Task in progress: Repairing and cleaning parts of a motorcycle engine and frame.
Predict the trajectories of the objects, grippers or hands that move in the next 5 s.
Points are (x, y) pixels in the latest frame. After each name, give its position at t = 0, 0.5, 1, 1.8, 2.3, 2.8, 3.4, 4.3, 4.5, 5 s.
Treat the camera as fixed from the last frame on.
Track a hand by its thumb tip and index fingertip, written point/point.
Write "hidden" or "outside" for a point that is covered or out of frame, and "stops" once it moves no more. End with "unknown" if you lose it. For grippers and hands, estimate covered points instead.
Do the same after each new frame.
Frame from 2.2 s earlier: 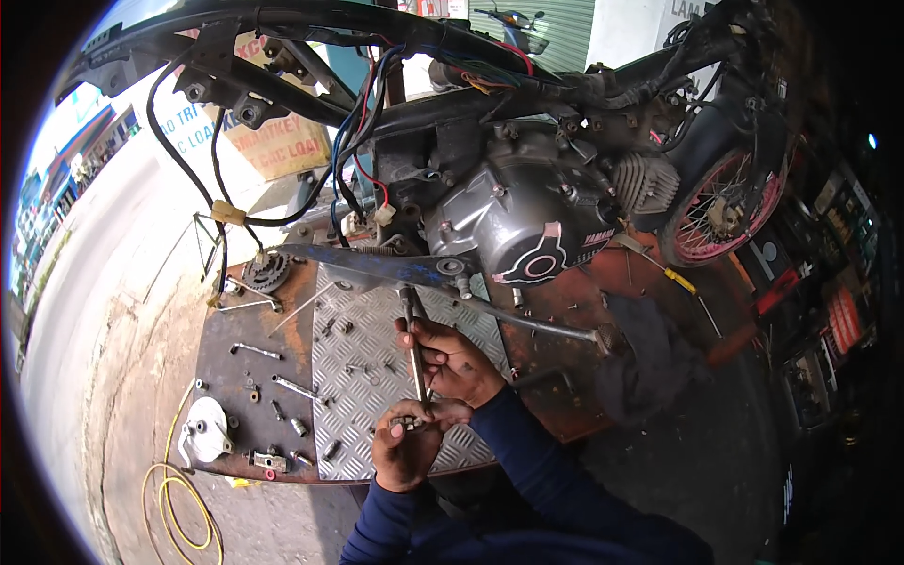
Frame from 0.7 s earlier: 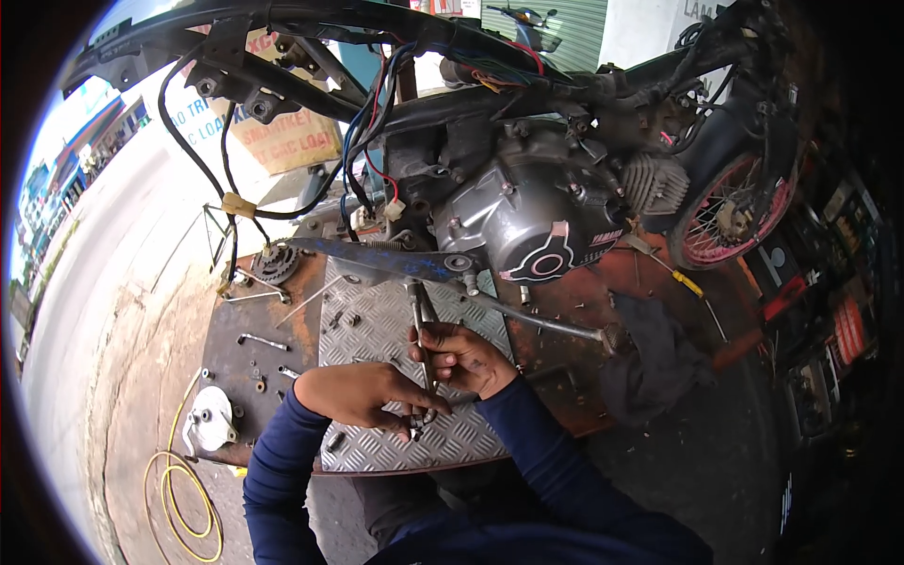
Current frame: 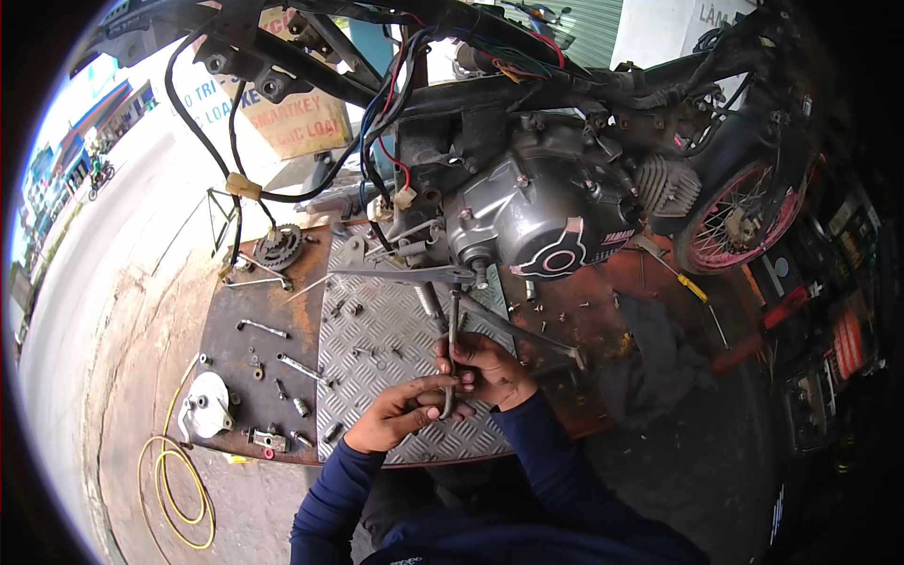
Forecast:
black metal bracket plate with blue writing: (410, 275) (408, 292) (423, 290) (410, 309) (399, 319) (397, 314) (396, 299) (386, 291) (392, 291) (394, 292)
L-shaped socket wrench: (452, 356) (448, 363) (432, 371) (480, 415) (490, 438) (517, 409) hidden hidden hidden hidden
blue and black wire bundle: (367, 141) (367, 141) (367, 141) (367, 141) (367, 141) (367, 141) (367, 141) (368, 161) (394, 200) (391, 200)
left hand: (441, 412)/(459, 388) (387, 294)/(393, 278) (383, 287)/(396, 276) (400, 295)/(403, 284) (402, 296)/(405, 285) (405, 296)/(404, 284) (396, 292)/(390, 281) (369, 188)/(370, 192) (391, 232)/(396, 220) (365, 224)/(377, 204)
right hand: (457, 345)/(443, 350) (447, 358)/(436, 361) (430, 367)/(420, 372) (475, 415)/(481, 413) (501, 442)/(496, 430) (526, 416)/(525, 407) (453, 305)/(458, 294) stops

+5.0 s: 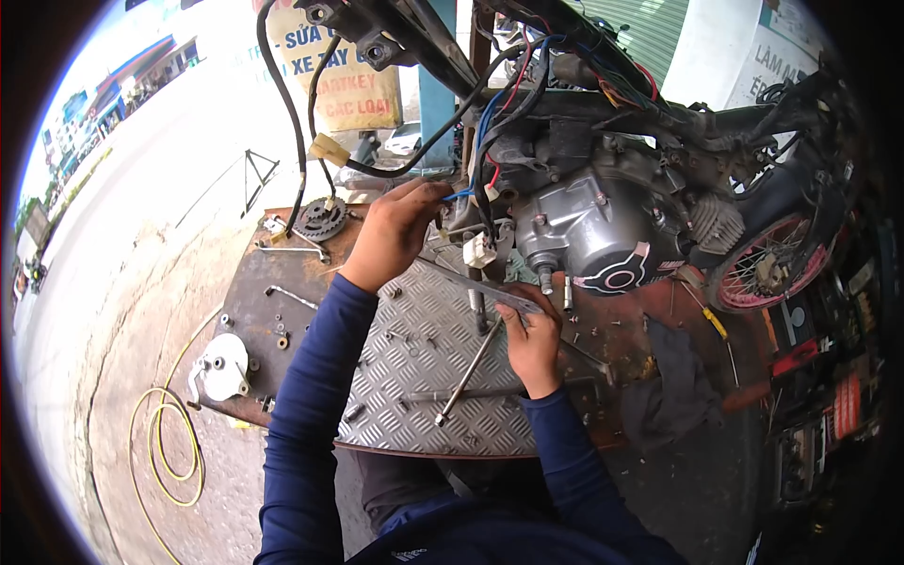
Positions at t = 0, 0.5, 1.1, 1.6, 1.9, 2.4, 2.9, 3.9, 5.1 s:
black metal bracket plate with blue writing: (473, 284) (473, 278) (468, 277) (470, 278) (464, 279) (463, 285) (459, 279) (467, 282) (501, 374)
blue and black wire bundle: (463, 191) (382, 91) (501, 80) (487, 110) (472, 120) (458, 114) (453, 102) (445, 92) (445, 92)
left hand: (434, 210)/(451, 192) (406, 186)/(377, 93) (477, 107)/(472, 106) (479, 54)/(507, 46) (428, 66)/(438, 55) (424, 48)/(446, 36) (427, 63)/(449, 26) (442, 239)/(445, 239) (435, 252)/(443, 239)
right hand: (503, 303)/(506, 293) (505, 299)/(508, 291) (499, 297)/(502, 290) (499, 298)/(502, 291) (498, 300)/(502, 291) (496, 311)/(499, 296) (511, 309)/(500, 282) (499, 296)/(499, 280) (538, 383)/(537, 377)

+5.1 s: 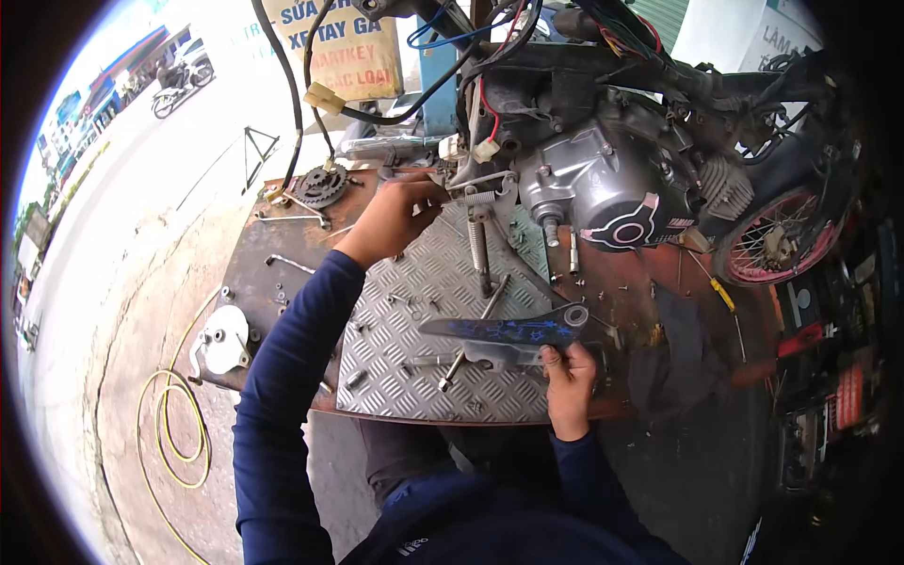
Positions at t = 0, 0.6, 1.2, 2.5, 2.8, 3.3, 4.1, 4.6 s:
black metal bracket plate with blue writing: (506, 336) (455, 399) (454, 391) stops
brake pedal with rod and spring: (494, 199) (494, 199) (494, 199) (486, 201) (492, 201) (493, 202) (481, 209) (483, 291)
left hand: (436, 212)/(445, 199) (416, 382)/(418, 376) (421, 368)/(422, 362) (433, 204)/(423, 196) (439, 219)/(430, 213) (432, 214)/(417, 209) (422, 229)/(412, 223) (408, 291)/(397, 284)
right hand: (545, 348)/(544, 342) (495, 392)/(494, 401) (504, 392)/(507, 405) (624, 319)/(631, 320) (623, 318)/(630, 318) (635, 320)/(641, 320) (646, 326)/(652, 325) (622, 389)/(632, 378)

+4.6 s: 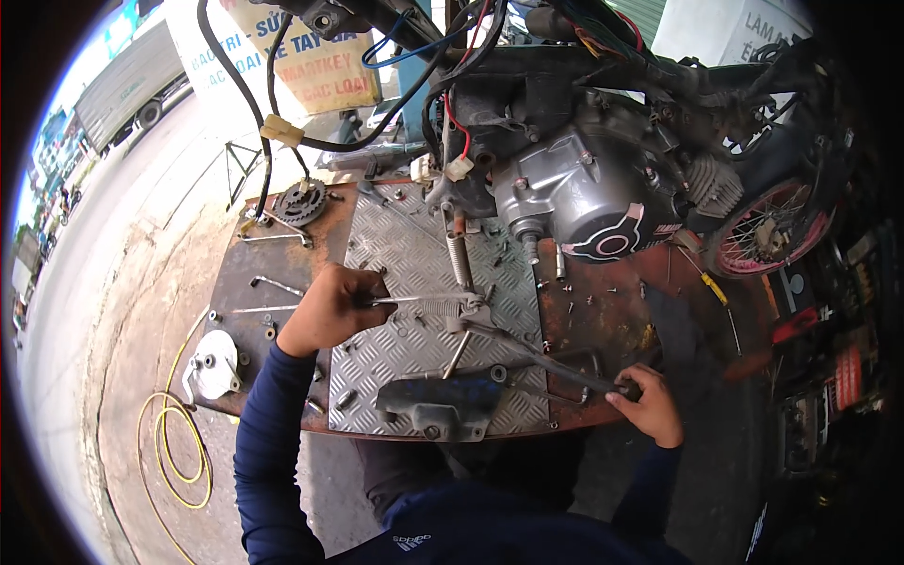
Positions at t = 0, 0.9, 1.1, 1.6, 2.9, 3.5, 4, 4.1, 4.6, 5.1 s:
brake pedal with rod and spring: (463, 311) (471, 361) (463, 407) (475, 459) (482, 465) (485, 464) (490, 458) (491, 457) (484, 461) (495, 488)
left hand: (388, 312)/(377, 306) (389, 367)/(389, 354) (383, 409)/(380, 397) (390, 461)/(399, 434) (476, 486)/(477, 455) (476, 500)/(481, 481) (480, 485)/(483, 468) (477, 480)/(482, 460) (471, 477)/(476, 454) (475, 530)/(485, 500)
right hand: (614, 394)/(624, 382) (451, 388)/(446, 346) (463, 407)/(453, 382) (480, 461)/(479, 433) (490, 467)/(500, 471) (499, 469)/(514, 463) (503, 463)/(512, 456) (504, 462)/(511, 455) (495, 468)/(504, 459) (505, 502)/(512, 474)

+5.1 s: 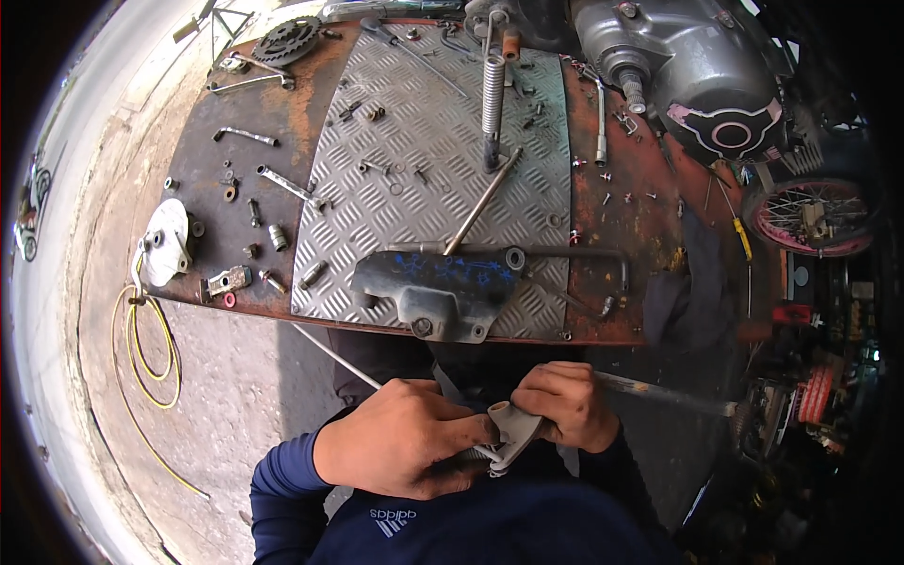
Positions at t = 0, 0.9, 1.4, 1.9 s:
brake pedal with rod and spring: (511, 431) (517, 436) (500, 400) (511, 381)
left hand: (471, 478)/(491, 440) (470, 483)/(489, 449) (407, 381)/(415, 332) (385, 256)/(372, 265)
right hand: (506, 433)/(518, 397) (511, 439)/(523, 402) (504, 410)/(506, 385) (527, 390)/(516, 384)

